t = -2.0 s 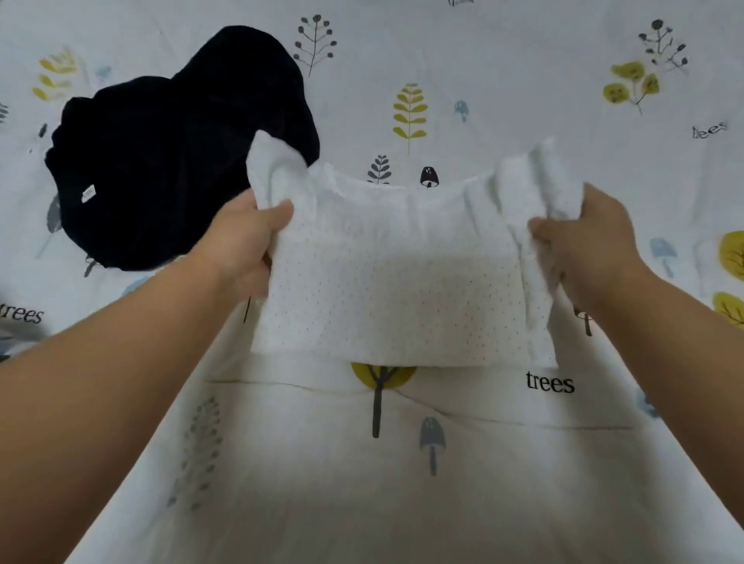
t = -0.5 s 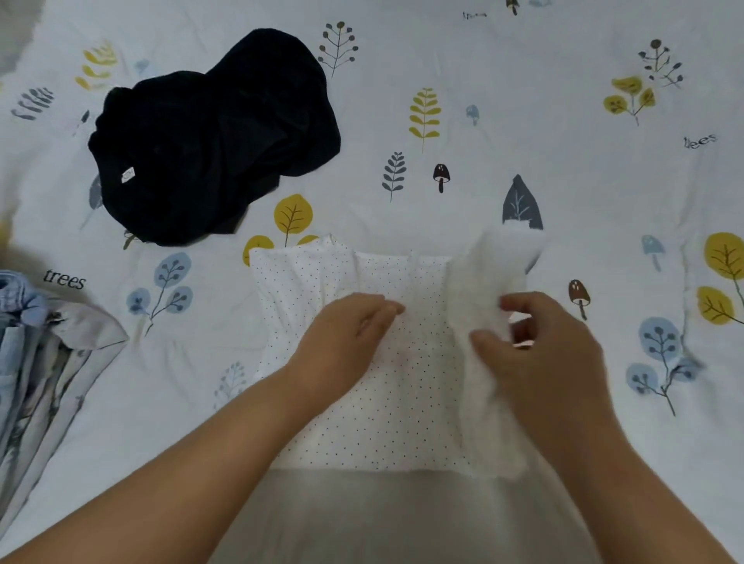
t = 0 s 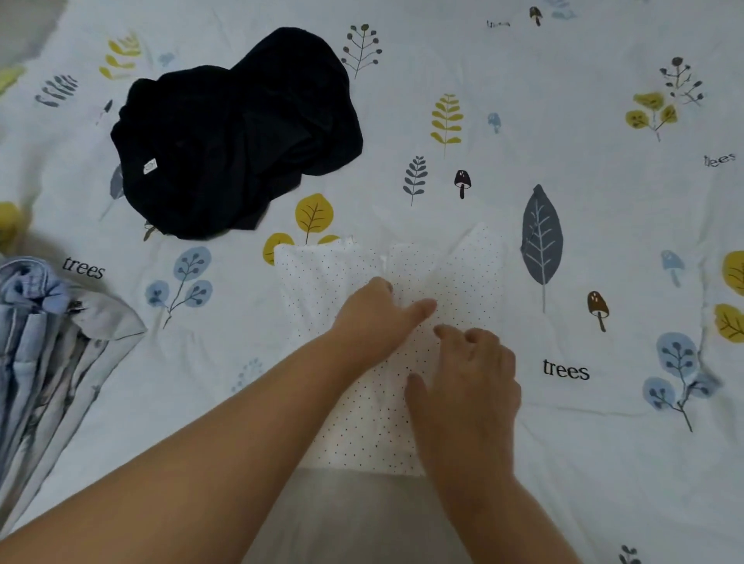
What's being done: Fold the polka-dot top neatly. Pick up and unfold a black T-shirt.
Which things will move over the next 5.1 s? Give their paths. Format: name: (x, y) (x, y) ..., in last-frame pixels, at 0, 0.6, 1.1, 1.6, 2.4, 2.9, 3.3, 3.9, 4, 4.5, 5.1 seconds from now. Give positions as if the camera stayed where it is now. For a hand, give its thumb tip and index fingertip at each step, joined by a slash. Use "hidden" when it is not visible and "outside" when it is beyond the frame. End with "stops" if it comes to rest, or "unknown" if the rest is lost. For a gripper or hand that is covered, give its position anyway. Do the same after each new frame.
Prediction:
white polka-dot top: (389, 361) (358, 354) (364, 353) (340, 348) outside outside outside outside outside outside outside
left hand: (434, 297)/(395, 288) (321, 312)/(299, 278) (328, 332)/(312, 298) (171, 355)/(91, 243) unknown
right hand: (417, 361)/(436, 313) (401, 378)/(404, 334) (397, 345)/(405, 312) (405, 422)/(432, 373) unknown

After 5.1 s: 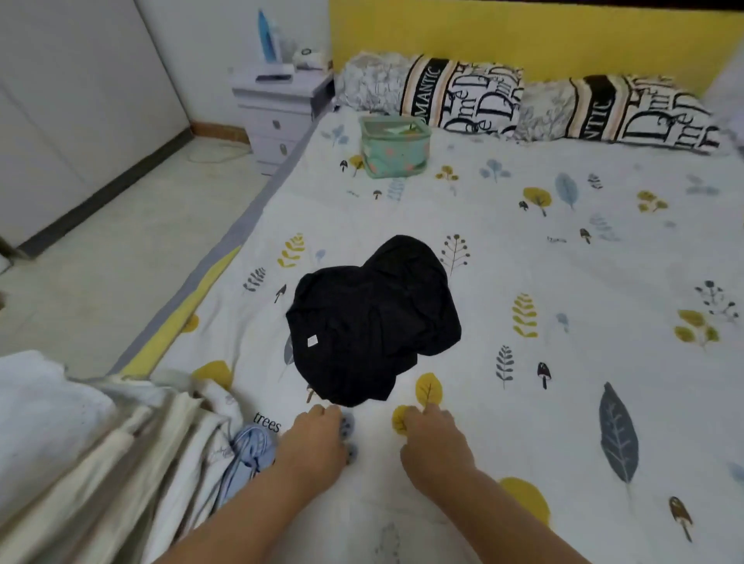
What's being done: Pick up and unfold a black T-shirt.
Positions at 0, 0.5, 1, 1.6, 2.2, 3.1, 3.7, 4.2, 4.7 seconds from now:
black T-shirt: (372, 320) (372, 318) (381, 343) (613, 458) hidden hidden hidden hidden hidden
left hand: (346, 437)/(343, 422) (339, 401)/(345, 373) (352, 439)/(350, 439) (292, 361)/(275, 402) unknown
right hand: (417, 436)/(406, 414) (354, 402)/(347, 364) (400, 422)/(415, 432) unknown

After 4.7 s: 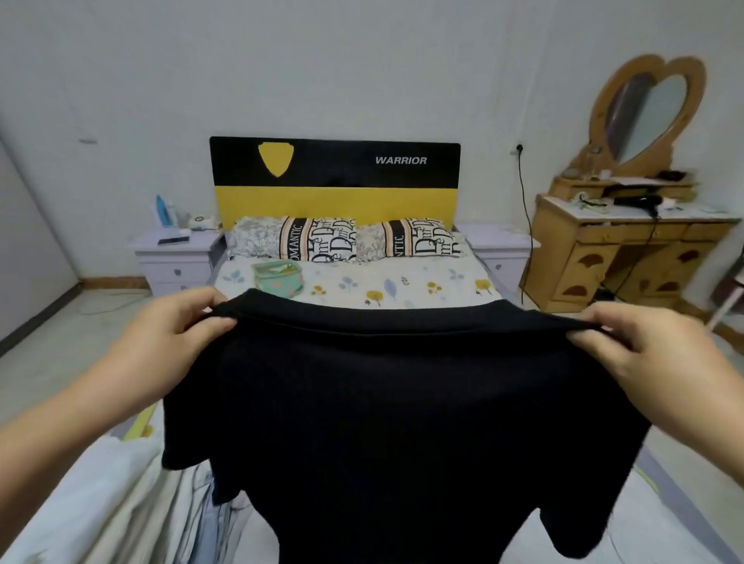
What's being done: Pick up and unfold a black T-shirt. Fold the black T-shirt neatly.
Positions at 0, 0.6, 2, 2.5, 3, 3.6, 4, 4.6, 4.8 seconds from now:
black T-shirt: (395, 436) (392, 443) (379, 473) (378, 472) (377, 479) (383, 484) (380, 474) stops
left hand: (233, 319)/(238, 331) (319, 366)/(312, 376) (329, 399)/(320, 400) (299, 435)/(293, 435) (307, 445)/(297, 426) (415, 431)/(417, 430) (400, 418)/(399, 427) (403, 417)/(411, 405) (409, 404)/(419, 407)
right hand: (557, 328)/(555, 347) (466, 370)/(467, 380) (417, 398)/(426, 401) (442, 421)/(450, 421) (421, 439)/(429, 420) (445, 423)/(448, 422) (400, 440)/(398, 427) (411, 440)/(419, 441) (430, 432)/(431, 437)

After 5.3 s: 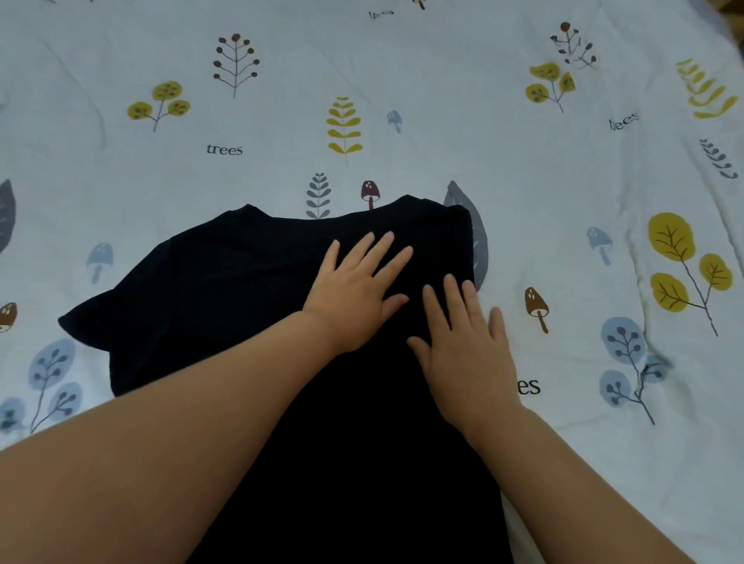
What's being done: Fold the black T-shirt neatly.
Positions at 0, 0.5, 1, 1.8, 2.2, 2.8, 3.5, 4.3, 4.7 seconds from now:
black T-shirt: (325, 407) (313, 412) (318, 421) (329, 412) (329, 393) (281, 382) (262, 497) outside outside
left hand: (402, 292)/(406, 242) (157, 255)/(169, 239) (125, 305)/(104, 322) (208, 332)/(182, 346) (205, 340)/(192, 348) (130, 304)/(112, 278) (152, 458)/(171, 430) outside outside
right hand: (408, 329)/(427, 277) (268, 296)/(283, 287) (220, 337)/(206, 293) (228, 273)/(258, 236) (266, 241)/(236, 188) (217, 227)/(195, 168) (273, 443)/(264, 411) outside outside

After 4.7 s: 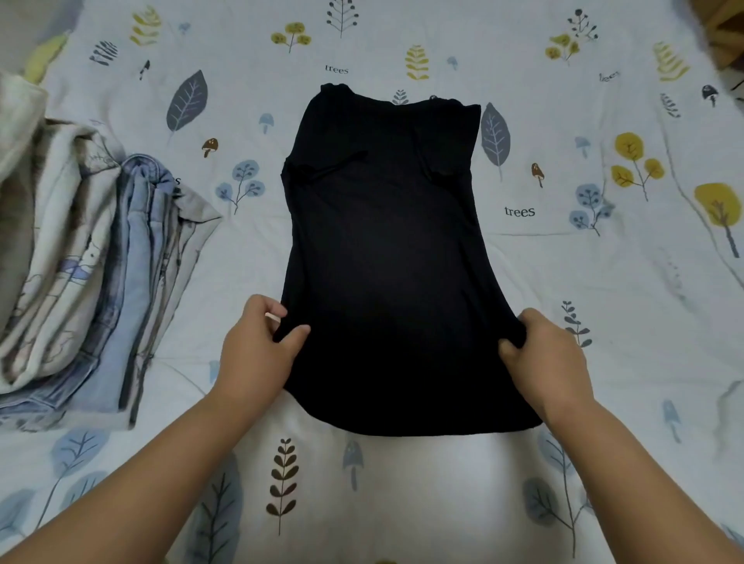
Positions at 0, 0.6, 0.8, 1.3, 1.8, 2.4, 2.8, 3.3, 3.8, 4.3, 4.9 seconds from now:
black T-shirt: (393, 273) (386, 268) (388, 267) (378, 266) (384, 267) (382, 269) (383, 268) (388, 230) (389, 208) (385, 160) (389, 167)
left hand: (304, 320)/(287, 316) (297, 323)/(291, 301) (339, 327)/(341, 326) (290, 365)/(290, 373) (272, 328)/(270, 326) (383, 403)/(384, 384) (271, 372)/(327, 328) (348, 308)/(352, 306) (335, 240)/(336, 238) (330, 106)/(342, 105) (336, 140)/(297, 128)
right hand: (509, 337)/(518, 339) (472, 357)/(477, 335) (450, 366)/(454, 356) (464, 373)/(467, 355) (468, 390)/(464, 356) (458, 386)/(459, 353) (497, 432)/(442, 366) (455, 313)/(435, 307) (437, 251)/(436, 242) (447, 116)/(441, 96) (436, 154)/(473, 137)

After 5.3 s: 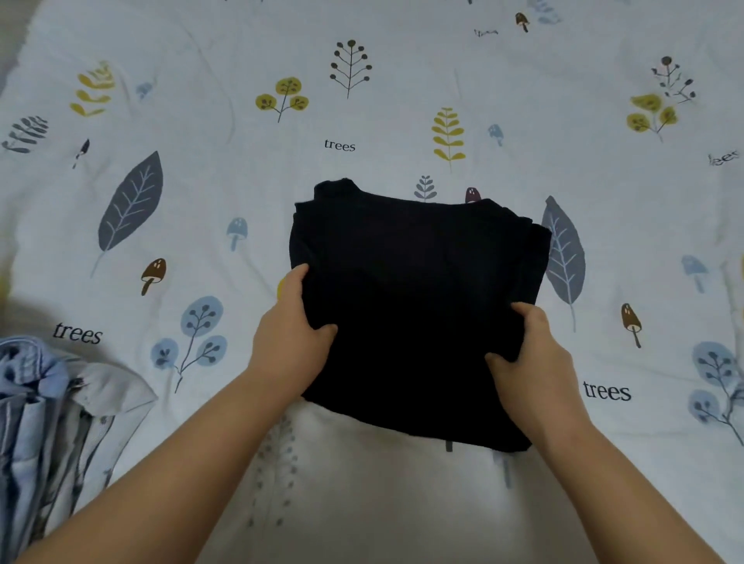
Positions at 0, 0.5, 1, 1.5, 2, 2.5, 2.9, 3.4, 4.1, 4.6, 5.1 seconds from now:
black T-shirt: (415, 316) (417, 381) (424, 363) (422, 285) (415, 289) (418, 292) (417, 302) (416, 345) hidden hidden hidden
left hand: (328, 320)/(303, 258) (350, 470)/(361, 395) (316, 462)/(334, 425) (340, 215)/(329, 215) (370, 277)/(371, 241) (349, 256)/(308, 244) (362, 279)/(341, 254) (231, 315)/(196, 243) unknown
right hand: (493, 350)/(509, 298) (476, 508)/(500, 413) (545, 469)/(518, 439) (536, 259)/(528, 257) (459, 289)/(464, 245) (500, 280)/(541, 282) (492, 293)/(509, 286) (624, 244)/(682, 221) unknown

